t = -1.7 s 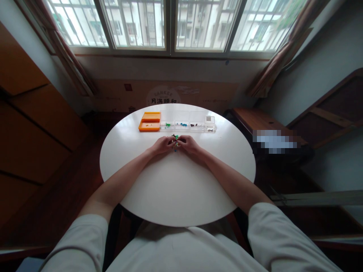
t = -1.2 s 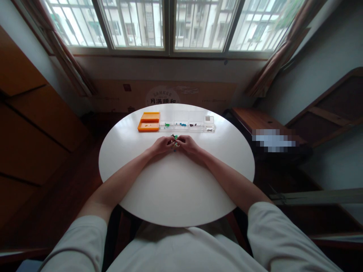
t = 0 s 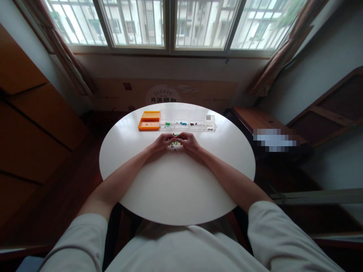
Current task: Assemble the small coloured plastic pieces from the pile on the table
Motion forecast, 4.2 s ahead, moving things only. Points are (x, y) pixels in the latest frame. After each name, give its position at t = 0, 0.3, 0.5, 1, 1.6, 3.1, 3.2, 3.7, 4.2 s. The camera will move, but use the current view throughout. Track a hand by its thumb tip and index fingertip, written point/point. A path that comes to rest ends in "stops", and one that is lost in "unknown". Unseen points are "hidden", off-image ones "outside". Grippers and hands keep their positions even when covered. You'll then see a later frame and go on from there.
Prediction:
right hand: (175, 140)/(176, 139) (176, 139)/(176, 138) (176, 139)/(176, 138) (176, 139)/(177, 139) (186, 127)/(187, 128) (188, 136)/(183, 136) (188, 136)/(183, 135) (186, 135)/(184, 135) (177, 138)/(177, 140)

